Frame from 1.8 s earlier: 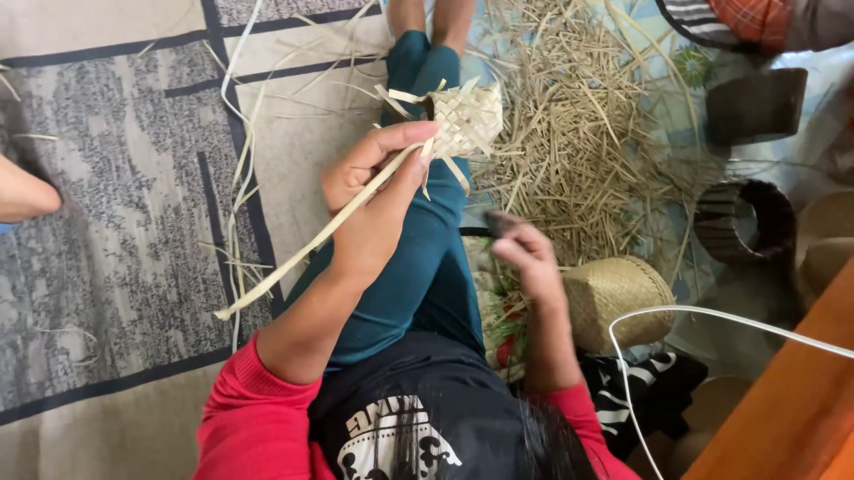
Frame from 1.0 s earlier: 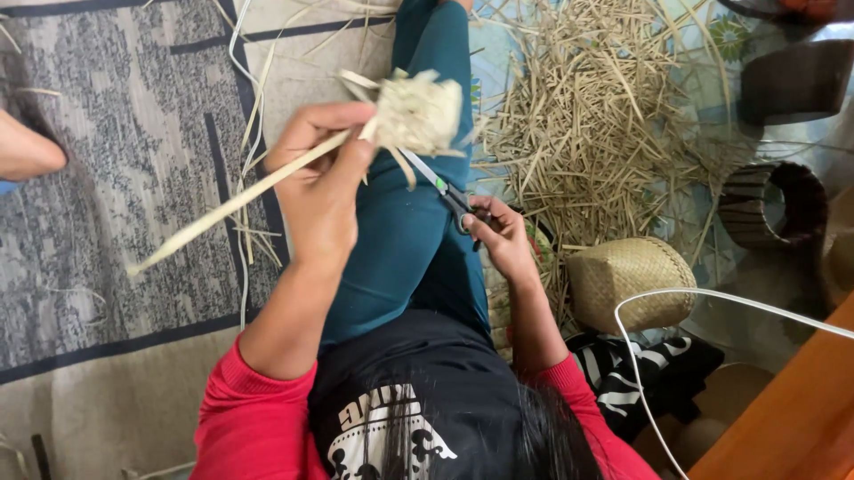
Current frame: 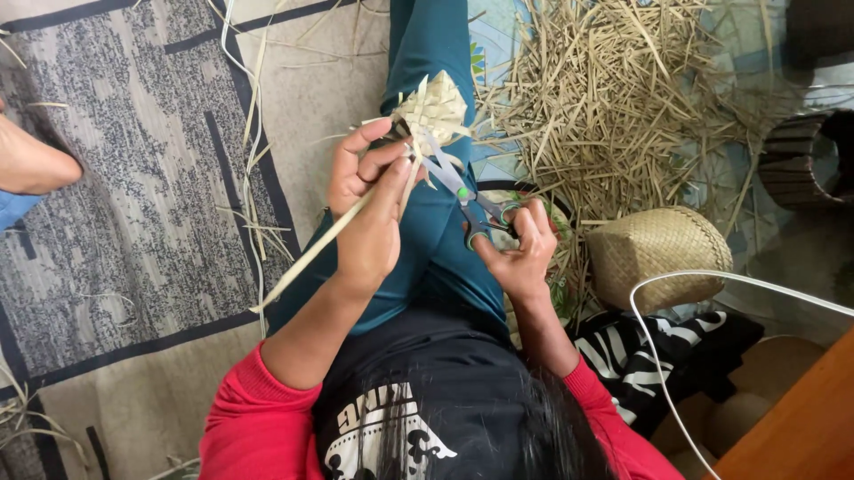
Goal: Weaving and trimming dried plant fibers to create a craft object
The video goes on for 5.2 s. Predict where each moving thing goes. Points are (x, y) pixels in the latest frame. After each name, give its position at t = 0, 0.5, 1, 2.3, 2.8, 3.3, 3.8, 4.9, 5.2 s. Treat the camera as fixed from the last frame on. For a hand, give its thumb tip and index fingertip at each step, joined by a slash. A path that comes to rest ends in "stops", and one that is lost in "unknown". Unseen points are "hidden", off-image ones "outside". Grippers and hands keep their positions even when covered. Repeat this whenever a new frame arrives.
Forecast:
small woven straw piece: (432, 112) (433, 105) (430, 101) (402, 127) (412, 123) (417, 139) (414, 143) (429, 147) (446, 115)
grey and green scissors: (463, 195) (460, 191) (465, 188) (459, 200) (415, 200) (522, 179) (497, 218) (485, 211) (541, 169)
left hand: (404, 161)/(385, 129) (424, 177)/(389, 149) (436, 185)/(403, 159) (375, 148)/(395, 141) (408, 157)/(401, 157) (410, 176)/(408, 167) (406, 174)/(403, 175) (427, 194)/(421, 195) (438, 166)/(433, 150)
right hand: (486, 228)/(508, 227) (489, 220)/(503, 226) (486, 213)/(501, 222) (496, 242)/(509, 232) (440, 231)/(455, 213) (510, 219)/(502, 235) (507, 272)/(527, 249) (497, 261)/(514, 247) (515, 214)/(532, 223)

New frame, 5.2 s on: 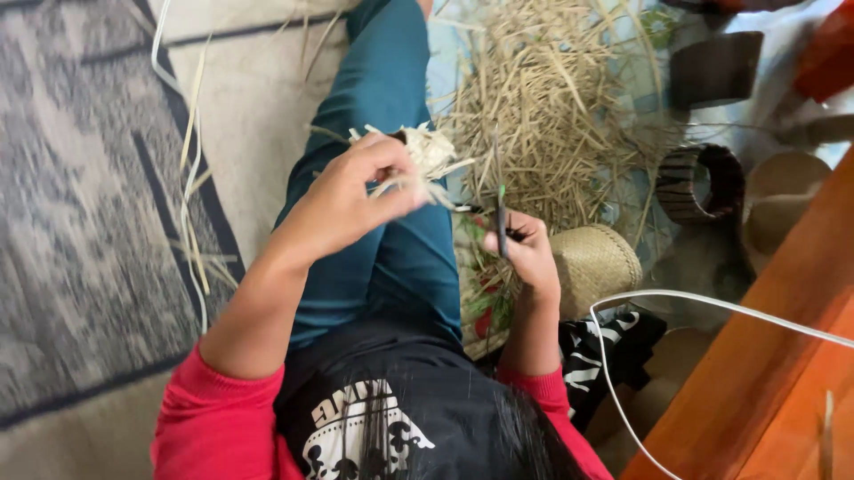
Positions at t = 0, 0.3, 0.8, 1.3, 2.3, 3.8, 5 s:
small woven straw piece: (426, 153) (412, 98) (441, 21) (465, 66) (491, 108) (489, 124) (482, 133)
grey and green scissors: (500, 195) (497, 201) (482, 190) (506, 151) stops
left hand: (419, 200)/(413, 184) (395, 133)/(382, 74) (399, 13)/outside (433, 62)/(450, 42) (465, 106)/(453, 91) (467, 121)/(456, 104) (466, 133)/(456, 110)
right hand: (478, 235)/(493, 243) (491, 233)/(529, 226) (476, 217)/(497, 208) (542, 150)/(526, 117) (504, 149)/(493, 115) (502, 154)/(488, 133) (488, 163)/(479, 147)

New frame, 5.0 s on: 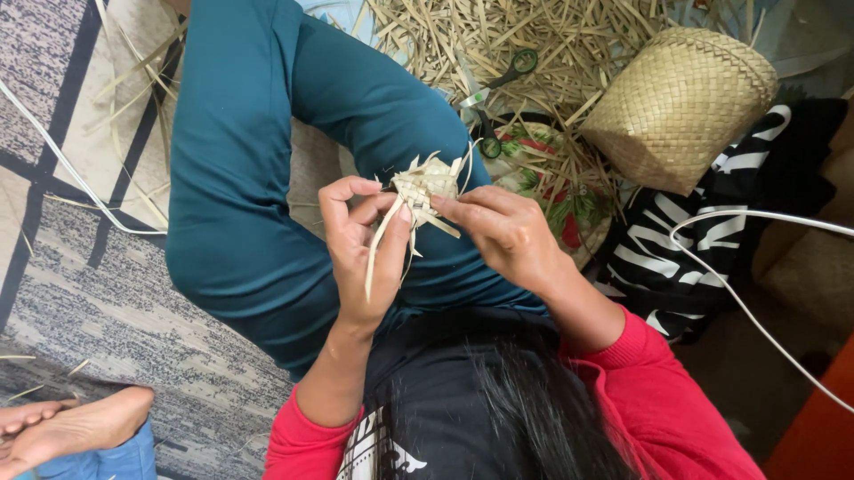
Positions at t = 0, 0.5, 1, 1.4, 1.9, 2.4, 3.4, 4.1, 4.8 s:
left hand: (405, 211)/(375, 191) (410, 206)/(386, 191) (411, 203)/(385, 187) (411, 201)/(404, 195) (422, 256)/(429, 249) (403, 207)/(402, 204) (407, 197)/(397, 189) (399, 200)/(400, 171) (414, 209)/(409, 202)
right hand: (456, 211)/(432, 205) (462, 209)/(437, 203) (450, 201)/(431, 188) (457, 199)/(426, 189) (456, 201)/(424, 189) (456, 198)/(425, 189) (455, 199)/(425, 189) (454, 201)/(424, 191) (459, 203)/(424, 202)

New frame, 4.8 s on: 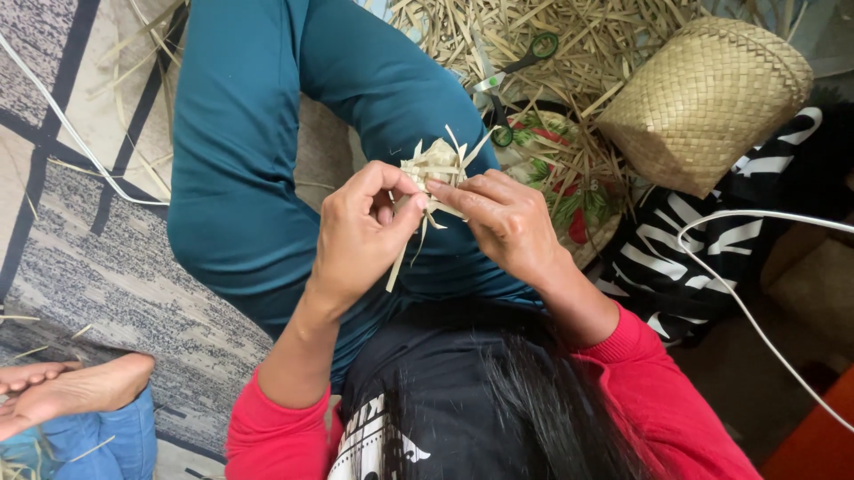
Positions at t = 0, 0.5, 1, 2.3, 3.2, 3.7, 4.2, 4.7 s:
left hand: (419, 199)/(414, 192) (412, 196)/(391, 148) (406, 203)/(409, 170) (413, 202)/(415, 179) (423, 195)/(407, 177) (415, 188)/(390, 187) (419, 188)/(393, 199) (411, 185)/(388, 191)
right hand: (466, 196)/(430, 192) (456, 204)/(438, 206) (458, 211)/(430, 208) (477, 207)/(441, 198) (473, 211)/(438, 200) (475, 212)/(435, 199) (460, 213)/(452, 200) (478, 207)/(437, 197)

